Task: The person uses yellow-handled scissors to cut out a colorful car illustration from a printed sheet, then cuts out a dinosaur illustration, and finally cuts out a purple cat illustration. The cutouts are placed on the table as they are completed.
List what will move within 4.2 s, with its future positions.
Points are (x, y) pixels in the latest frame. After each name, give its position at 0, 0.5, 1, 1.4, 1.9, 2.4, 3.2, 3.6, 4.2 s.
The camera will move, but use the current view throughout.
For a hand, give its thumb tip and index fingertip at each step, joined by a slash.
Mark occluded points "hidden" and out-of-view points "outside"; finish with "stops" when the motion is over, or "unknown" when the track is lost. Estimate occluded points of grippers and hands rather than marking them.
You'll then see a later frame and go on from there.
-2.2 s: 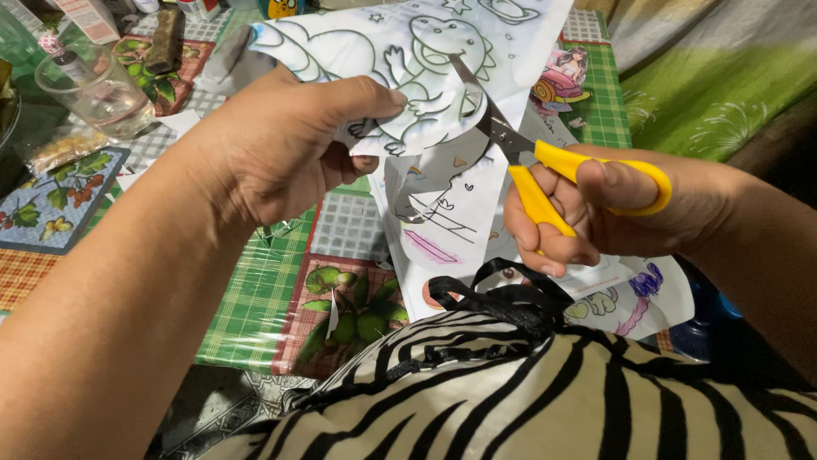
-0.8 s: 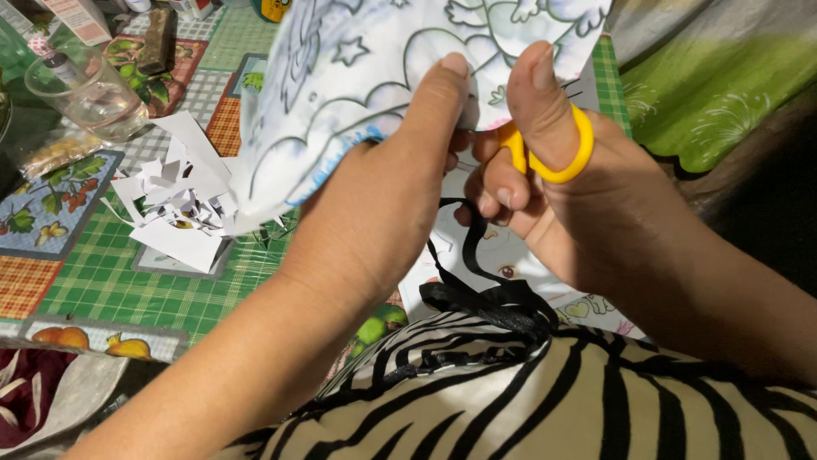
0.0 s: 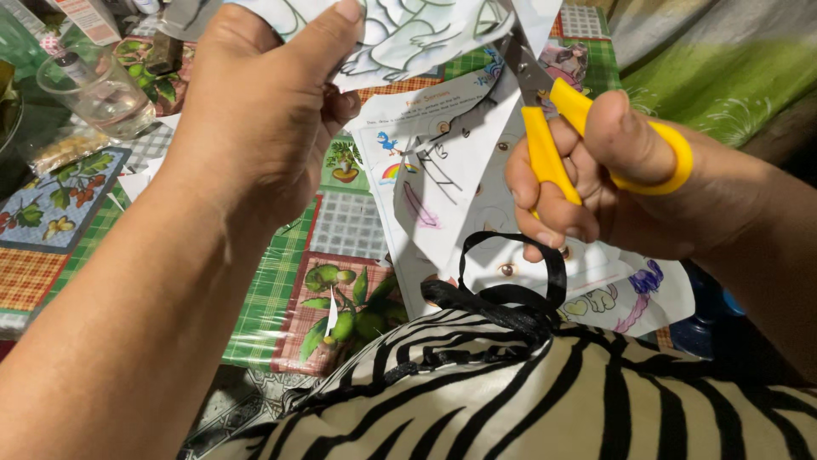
yellow-handled scissors: (541, 97) (542, 91) (542, 100) (533, 98) (524, 140) (535, 97) (567, 68) (565, 74) (548, 119)
dinosaur illustration sheet: (408, 26) (407, 23) (397, 28) (444, 39) (431, 55) (424, 51) (403, 44) (395, 54) (472, 49)
left hand: (352, 11)/outside (352, 0)/outside outside (347, 28)/(354, 38) (486, 74)/(502, 191) outside/(318, 26) outside outside (429, 83)/(436, 167)
right hand: (627, 103)/(527, 203) (632, 91)/(520, 201) (633, 139)/(565, 213) (565, 101)/(499, 175) (551, 22)/(467, 139) (565, 126)/(499, 195) (659, 83)/(532, 191) (667, 93)/(549, 198) (549, 64)/(492, 151)

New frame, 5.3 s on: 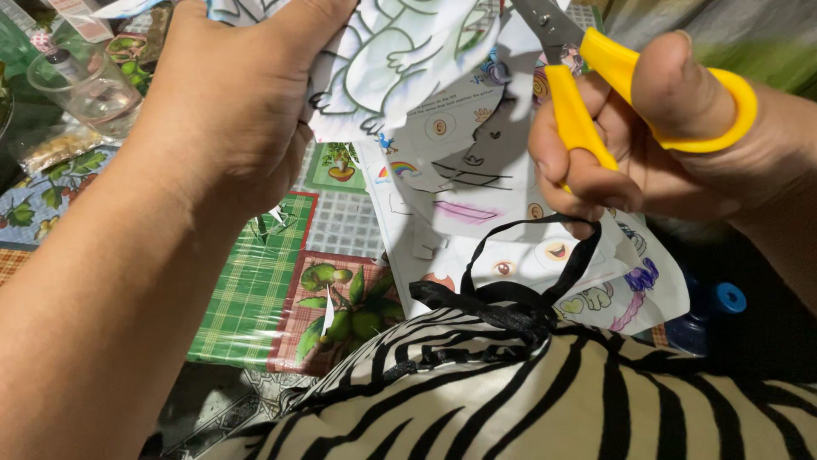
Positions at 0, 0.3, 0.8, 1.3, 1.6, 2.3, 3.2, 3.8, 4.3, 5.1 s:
yellow-handled scissors: (569, 54) (569, 52) (573, 55) (561, 58) (559, 72) (557, 73) (553, 72) (526, 73) (554, 81) (551, 45)
dinosaur illustration sheet: (383, 54) (383, 50) (373, 50) (393, 60) (467, 64) (370, 71) (346, 58) (330, 41) (343, 15) (411, 27)
left hand: outside outside outside outside (384, 44)/(369, 80) outside outside (327, 1)/(338, 11) outside outside
right hand: (677, 63)/(549, 176) (678, 68)/(550, 175) (681, 71)/(563, 168) (639, 67)/(543, 171) (594, 46)/(532, 163) (665, 75)/(541, 189) (687, 69)/(546, 195) (632, 89)/(518, 186) (689, 79)/(570, 184) (702, 24)/(566, 156)

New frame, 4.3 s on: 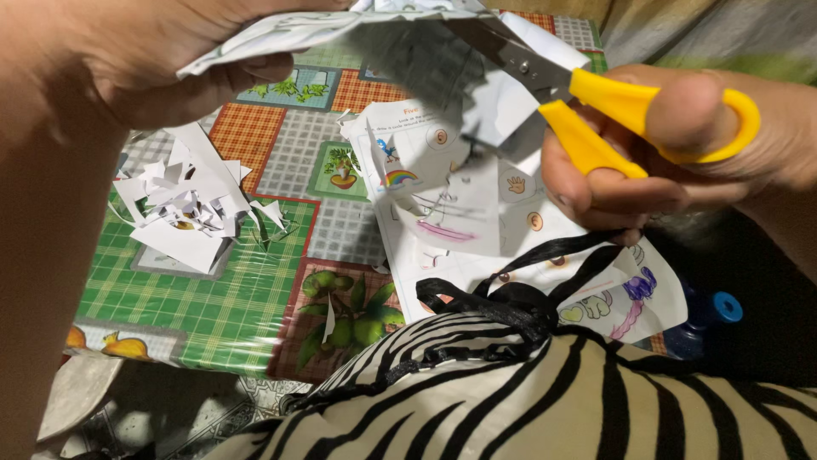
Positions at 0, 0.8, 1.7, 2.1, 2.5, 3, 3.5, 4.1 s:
yellow-handled scissors: (562, 95) (559, 60) (563, 113) (524, 120) (477, 140) (465, 101) (484, 95) (483, 89)
dinosaur illustration sheet: (357, 26) (423, 39) (376, 63) (400, 43) (448, 46) (352, 29) (397, 61) (407, 94)
left hand: outside outside outside/(304, 18) (353, 2)/(337, 19) (387, 34)/(423, 55) (397, 26)/(374, 3) (391, 14)/outside (395, 27)/(387, 28)
right hand: (696, 96)/(575, 195) (708, 44)/(571, 167) (620, 200)/(594, 211) (631, 139)/(565, 230) (453, 186)/(480, 226) (489, 111)/(445, 194) (546, 119)/(501, 200) (570, 110)/(498, 191)

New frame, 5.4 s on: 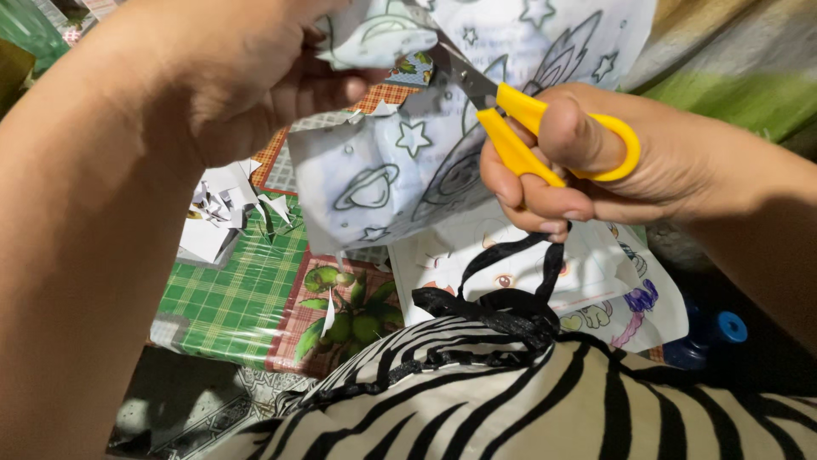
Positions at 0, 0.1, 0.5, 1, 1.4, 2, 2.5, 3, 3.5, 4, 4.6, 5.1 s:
yellow-handled scissors: (492, 103) (489, 111) (487, 127) (486, 143) (475, 167) (494, 174) (487, 165) (489, 166) (488, 156) (492, 144) (488, 159) (543, 117)
dinosaur illustration sheet: (428, 89) (425, 95) (417, 105) (432, 118) (441, 117) (425, 100) (421, 89) (424, 111) (435, 105) (427, 84) (420, 109) (399, 102)
left hand: outside/(366, 22) outside/(342, 22) outside/(327, 59) (400, 1)/(408, 23) (393, 76)/(380, 93) (419, 114)/(412, 121) (418, 101)/(422, 111) (411, 58)/(413, 64) (418, 78)/(411, 56) (439, 89)/(425, 75) (390, 49)/outside (388, 74)/(409, 51)
right hand: (586, 120)/(514, 206) (589, 125)/(524, 213) (587, 148)/(536, 218) (570, 158)/(511, 233) (512, 177)/(497, 241) (566, 169)/(505, 252) (541, 173)/(486, 251) (521, 188)/(491, 252) (510, 160)/(471, 235) (501, 150)/(471, 224) (487, 198)/(499, 243) (693, 130)/(575, 212)

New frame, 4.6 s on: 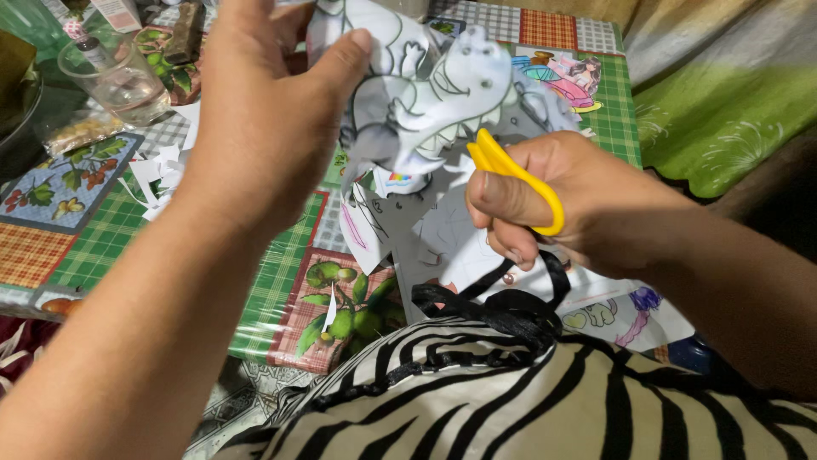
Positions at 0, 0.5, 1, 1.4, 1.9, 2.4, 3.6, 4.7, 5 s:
yellow-handled scissors: (480, 144) (534, 99) (511, 85) (495, 73) (473, 106) (488, 169) (530, 109) (540, 169) (534, 156)
dinosaur illustration sheet: (408, 92) (385, 85) (373, 59) (375, 49) (409, 84) (385, 131) (445, 150) (421, 152) (410, 151)
left hand: (375, 29)/outside (372, 54)/(396, 31) (369, 19)/(373, 9) (365, 12)/(363, 6) (402, 27)/outside (355, 29)/(349, 24) (413, 113)/(417, 13) (397, 84)/(384, 69) (411, 64)/(400, 51)
right hand: (478, 183)/(493, 231) (685, 107)/(569, 198) (654, 88)/(526, 194) (603, 69)/(493, 186) (507, 106)/(461, 199) (489, 197)/(482, 228) (572, 156)/(564, 169) (621, 201)/(550, 232) (623, 181)/(547, 232)

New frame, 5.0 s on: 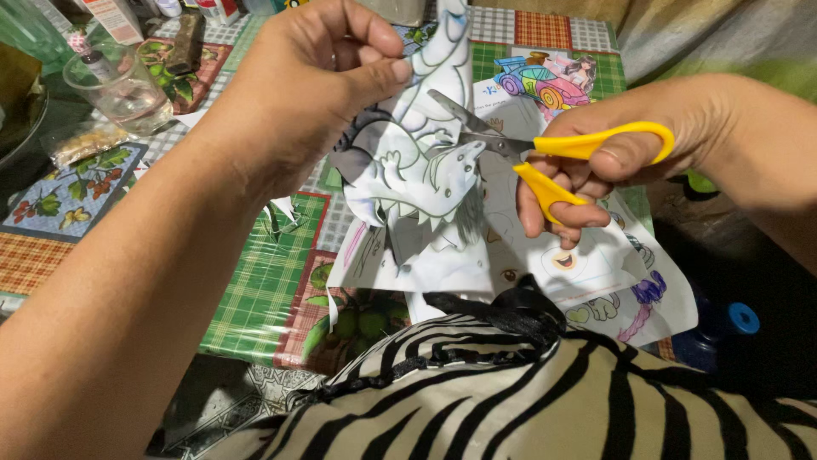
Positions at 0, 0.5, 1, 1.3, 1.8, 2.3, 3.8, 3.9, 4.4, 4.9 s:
yellow-handled scissors: (527, 155) (497, 151) (502, 170) (503, 176) (483, 164) (462, 152) (493, 94) (477, 87) (557, 96) (497, 161)
dinosaur illustration sheet: (406, 153) (396, 151) (386, 153) (391, 148) (399, 128) (406, 103) (388, 198) (390, 198) (423, 152) (405, 128)
left hand: (404, 69)/(392, 57) (362, 46)/(361, 50) (363, 94)/(380, 83) (388, 88)/(411, 82) (379, 70)/(396, 67) (373, 55)/(377, 56) (387, 176)/(389, 115) (385, 177)/(380, 111) (355, 78)/(368, 101) (425, 139)/(429, 147)
right hand: (613, 175)/(544, 230) (551, 185)/(532, 221) (558, 228)/(545, 233) (562, 242)/(552, 240) (535, 206)/(505, 240) (484, 192)/(467, 233) (458, 124)/(446, 153) (441, 142)/(438, 140) (483, 132)/(508, 124) (450, 196)/(442, 205)

